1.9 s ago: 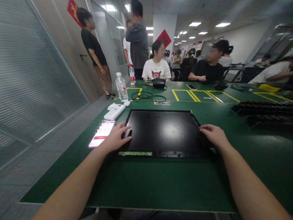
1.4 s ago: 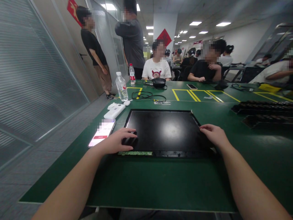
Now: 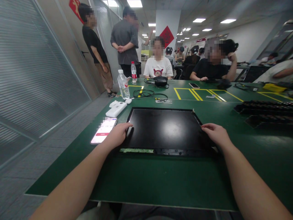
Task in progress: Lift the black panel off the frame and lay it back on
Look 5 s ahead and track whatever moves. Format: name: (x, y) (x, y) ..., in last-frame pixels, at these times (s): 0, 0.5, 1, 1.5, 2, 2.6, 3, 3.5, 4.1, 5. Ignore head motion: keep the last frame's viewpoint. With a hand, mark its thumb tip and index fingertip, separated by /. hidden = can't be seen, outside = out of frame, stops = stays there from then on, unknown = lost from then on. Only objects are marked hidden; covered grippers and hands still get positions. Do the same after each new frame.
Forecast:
black flat panel: (164, 128) (164, 128) (164, 128) (164, 127) (164, 127) (163, 125) (163, 124) (163, 124) (163, 124) (165, 119)
left hand: (125, 131)/(133, 127) (123, 131)/(127, 132) (124, 130)/(132, 128) (125, 130)/(130, 125) (126, 126)/(129, 121) (126, 124)/(126, 118) (129, 127)/(125, 117) (131, 126)/(130, 118) (132, 127)/(131, 118) (133, 124)/(132, 112)

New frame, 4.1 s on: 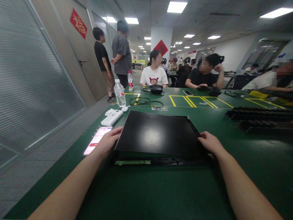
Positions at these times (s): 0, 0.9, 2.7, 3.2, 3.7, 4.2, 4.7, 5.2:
black flat panel: (159, 131) (160, 127) hidden hidden (218, 123) stops
left hand: (127, 136)/(127, 127) (128, 134)/(128, 121) (132, 141)/(133, 134) (131, 141)/(132, 137) (131, 141)/(133, 138) stops

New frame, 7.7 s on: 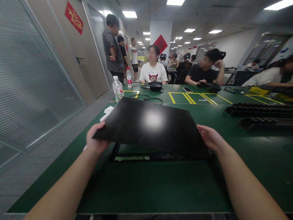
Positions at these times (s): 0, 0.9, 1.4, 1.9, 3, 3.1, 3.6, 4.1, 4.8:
left hand: (107, 121)/(113, 113) (113, 123)/(117, 111) (117, 125)/(120, 112) (120, 127)/(124, 116) (122, 128)/(126, 120) (123, 128)/(125, 120) (124, 133)/(125, 124) (126, 132)/(125, 123) (126, 132)/(126, 123)
right hand: (195, 128)/(191, 127) (198, 125)/(198, 123) (199, 124)/(199, 123) (199, 124)/(200, 124) (198, 127)/(198, 126) (198, 128)/(198, 127) (196, 129)/(196, 128) (196, 130)/(196, 130) (196, 131)/(195, 131)

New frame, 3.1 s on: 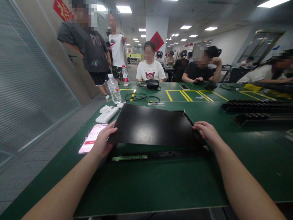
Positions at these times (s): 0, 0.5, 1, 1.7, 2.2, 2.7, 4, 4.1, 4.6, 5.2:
black flat panel: (154, 125) (154, 127) (155, 127) (155, 127) (155, 127) (156, 128) (156, 132) stops
left hand: (119, 128)/(122, 120) (121, 133)/(122, 123) (122, 132)/(122, 123) (123, 132)/(123, 122) (124, 132)/(124, 123) (124, 132)/(123, 123) (126, 136)/(122, 132) (126, 136)/(122, 132) (126, 137)/(122, 133) (129, 142)/(126, 130)

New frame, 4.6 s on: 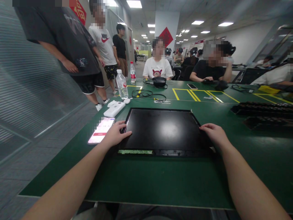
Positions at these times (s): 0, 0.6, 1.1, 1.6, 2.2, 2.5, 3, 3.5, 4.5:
left hand: (132, 131)/(128, 128) (135, 137)/(132, 125) (131, 148)/(138, 136) (131, 148)/(137, 139) (130, 147)/(137, 140) (133, 139)/(135, 131) (122, 133)/(132, 127) (119, 134)/(131, 128) (123, 130)/(126, 124)

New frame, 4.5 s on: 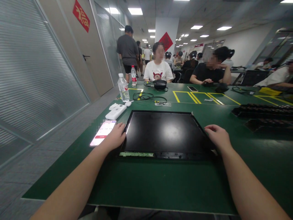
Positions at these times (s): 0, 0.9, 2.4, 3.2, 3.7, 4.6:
black flat panel: (163, 131) (163, 127) (162, 128) (164, 122) (171, 121) (230, 114)
left hand: (125, 133)/(127, 126) (127, 127)/(128, 122) (131, 128)/(133, 123) (131, 125)/(132, 115) (125, 119)/(130, 117) (133, 136)/(135, 131)
right hand: (205, 130)/(204, 130) (202, 133)/(200, 131) (202, 133)/(200, 132) (202, 127)/(202, 129) (216, 122)/(210, 123) (239, 126)/(250, 129)

